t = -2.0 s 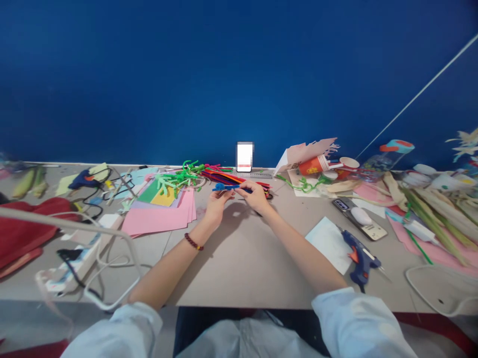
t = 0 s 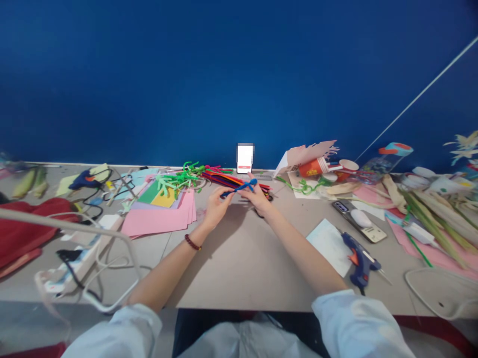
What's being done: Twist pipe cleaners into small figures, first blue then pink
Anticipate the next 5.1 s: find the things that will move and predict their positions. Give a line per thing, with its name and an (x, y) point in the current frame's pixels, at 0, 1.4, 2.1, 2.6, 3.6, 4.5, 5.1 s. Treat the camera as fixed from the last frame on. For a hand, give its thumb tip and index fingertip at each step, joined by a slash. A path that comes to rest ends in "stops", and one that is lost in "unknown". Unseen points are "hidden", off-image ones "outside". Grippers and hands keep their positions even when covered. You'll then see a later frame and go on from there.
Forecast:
right hand: (239, 191)/(243, 176) (237, 191)/(235, 187) (237, 192)/(234, 190) (240, 189)/(239, 186) (240, 188)/(239, 185) (244, 195)/(242, 193) (243, 194)/(239, 180)

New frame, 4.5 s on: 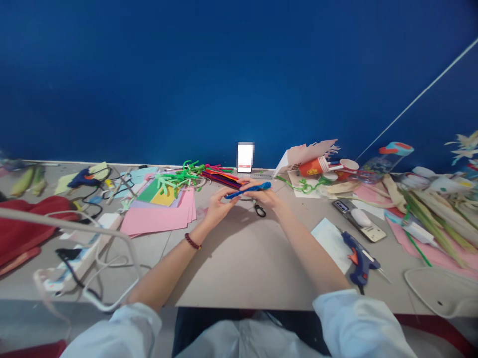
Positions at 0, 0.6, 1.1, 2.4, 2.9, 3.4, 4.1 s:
right hand: (245, 194)/(243, 192) (243, 193)/(239, 179) (241, 194)/(238, 183) (240, 184)/(244, 186) (241, 187)/(245, 184) (244, 184)/(248, 183) (240, 186)/(245, 188)

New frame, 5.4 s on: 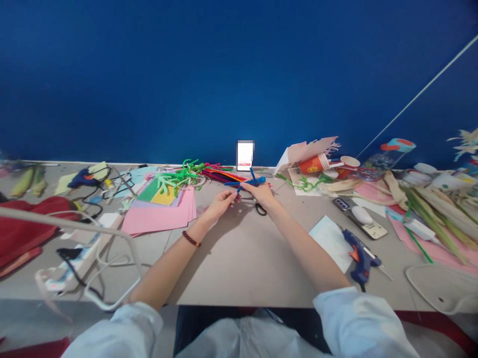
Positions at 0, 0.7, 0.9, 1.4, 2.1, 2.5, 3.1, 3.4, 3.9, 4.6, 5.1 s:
left hand: (239, 193)/(239, 197) (231, 194)/(230, 194) (237, 192)/(235, 192) (237, 191)/(235, 196) (234, 193)/(234, 190) (232, 192)/(234, 189) (235, 190)/(234, 199) (233, 188)/(235, 197) (234, 193)/(235, 196) (239, 193)/(236, 192) (237, 192)/(238, 198)
right hand: (241, 184)/(246, 183) (237, 184)/(244, 187) (241, 182)/(247, 183) (242, 183)/(246, 183) (242, 181)/(245, 183) (237, 186)/(238, 185) stops

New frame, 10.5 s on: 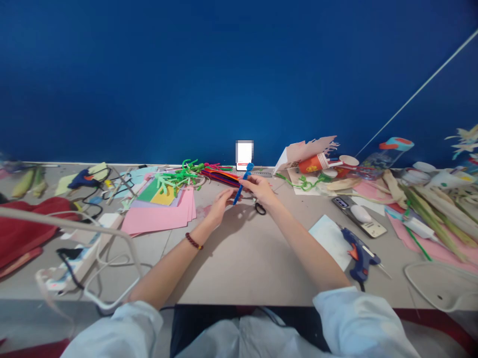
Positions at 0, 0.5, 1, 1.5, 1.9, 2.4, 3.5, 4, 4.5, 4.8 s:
blue pipe cleaner figure: (243, 183) (242, 184) (243, 184) (244, 183) (244, 183) (239, 191) (235, 196) stops
left hand: (233, 190)/(240, 191) (237, 191)/(239, 193) (236, 190)/(234, 195) (238, 191)/(237, 196) (239, 193)/(239, 196) (233, 189)/(232, 184) (232, 190)/(233, 187) (230, 190)/(229, 194) stops
right hand: (239, 181)/(240, 182) (239, 182)/(237, 180) (240, 179)/(242, 181) (242, 178)/(237, 178) (243, 178)/(236, 178) (237, 190)/(239, 193) (236, 187)/(236, 188) stops

